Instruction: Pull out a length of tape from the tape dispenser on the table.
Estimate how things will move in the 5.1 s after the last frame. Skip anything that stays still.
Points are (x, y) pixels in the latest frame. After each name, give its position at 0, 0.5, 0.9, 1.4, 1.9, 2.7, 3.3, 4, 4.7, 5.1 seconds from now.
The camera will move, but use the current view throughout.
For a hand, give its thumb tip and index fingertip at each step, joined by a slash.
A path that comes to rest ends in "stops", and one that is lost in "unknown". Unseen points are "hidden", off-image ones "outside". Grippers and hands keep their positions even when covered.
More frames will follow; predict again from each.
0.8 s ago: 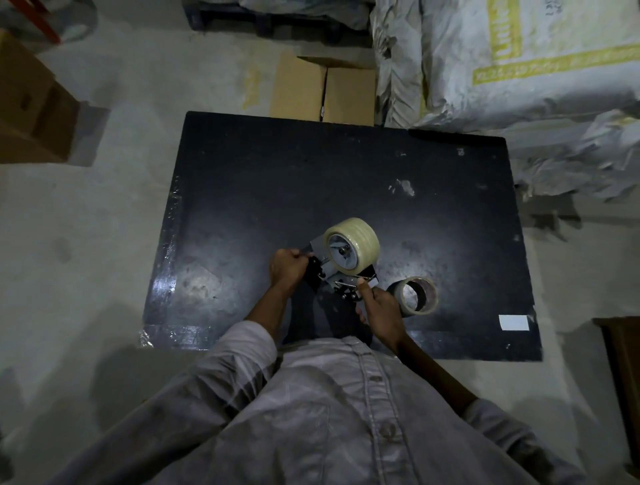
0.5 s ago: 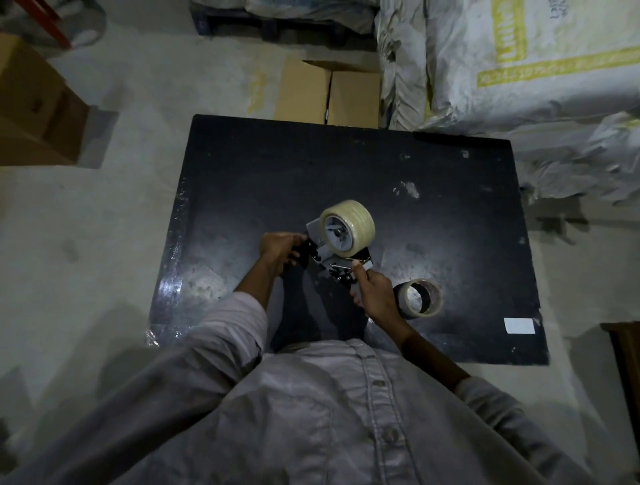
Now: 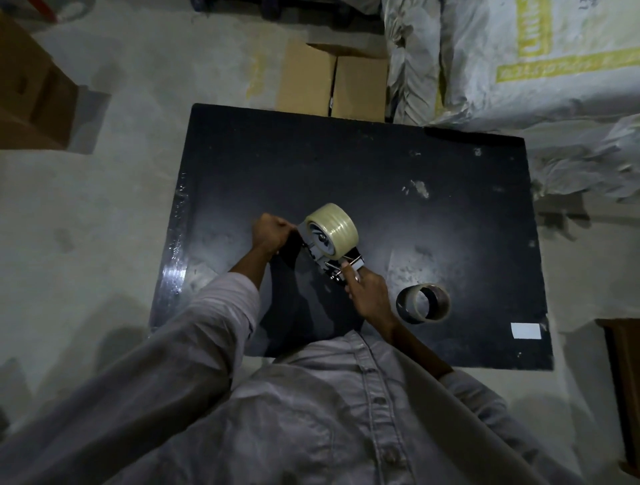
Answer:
tape dispenser with clear tape roll: (331, 244) (334, 244) (334, 244) (340, 251) (345, 251) (343, 266) (338, 273) (338, 279) (337, 274) (354, 295)
left hand: (290, 226)/(293, 228) (286, 230)/(293, 229) (293, 230)/(292, 230) (296, 238)/(304, 235) (290, 241)/(293, 233) (277, 221)/(266, 208) (294, 223)/(284, 217) (287, 248)/(302, 229) (299, 264)/(307, 234) (305, 289)/(320, 255)
right hand: (345, 256)/(350, 282) (348, 259)/(347, 282) (349, 262)/(349, 284) (355, 268)/(355, 295) (356, 270)/(356, 302) (358, 283)/(361, 315) (352, 290)/(352, 309) (354, 292)/(352, 316) (353, 289)/(354, 321) (370, 312)/(372, 342)

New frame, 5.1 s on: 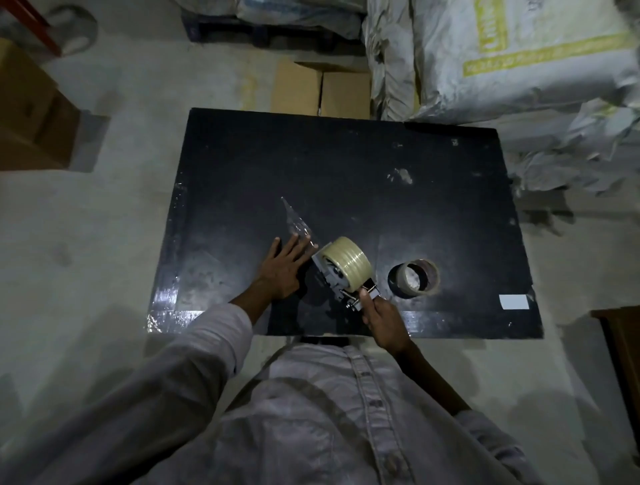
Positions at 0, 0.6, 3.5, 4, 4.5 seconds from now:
tape dispenser with clear tape roll: (346, 272) (375, 305) hidden hidden (411, 378)
left hand: (300, 274)/(313, 241) (324, 308)/(330, 274) (343, 358)/(367, 312) (341, 359)/(366, 312) (353, 341)/(360, 314)
right hand: (362, 286)/(366, 316) (392, 321)/(398, 351) unknown

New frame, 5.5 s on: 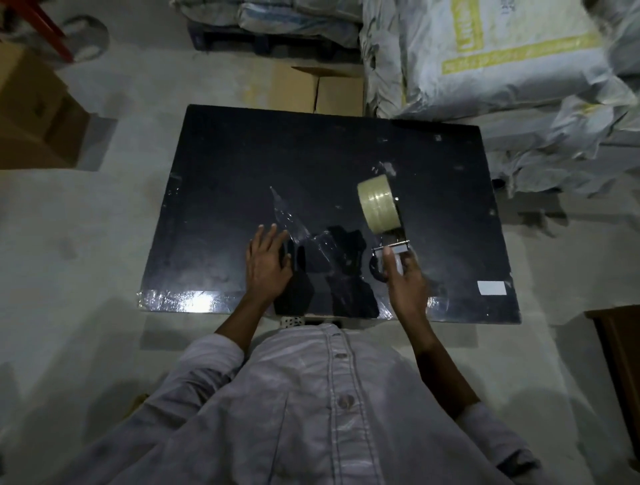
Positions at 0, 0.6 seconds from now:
tape dispenser with clear tape roll: (383, 220) (338, 190)
left hand: (285, 254)/(283, 228) (267, 227)/(262, 201)
right hand: (388, 245)/(387, 259) (341, 212)/(367, 215)

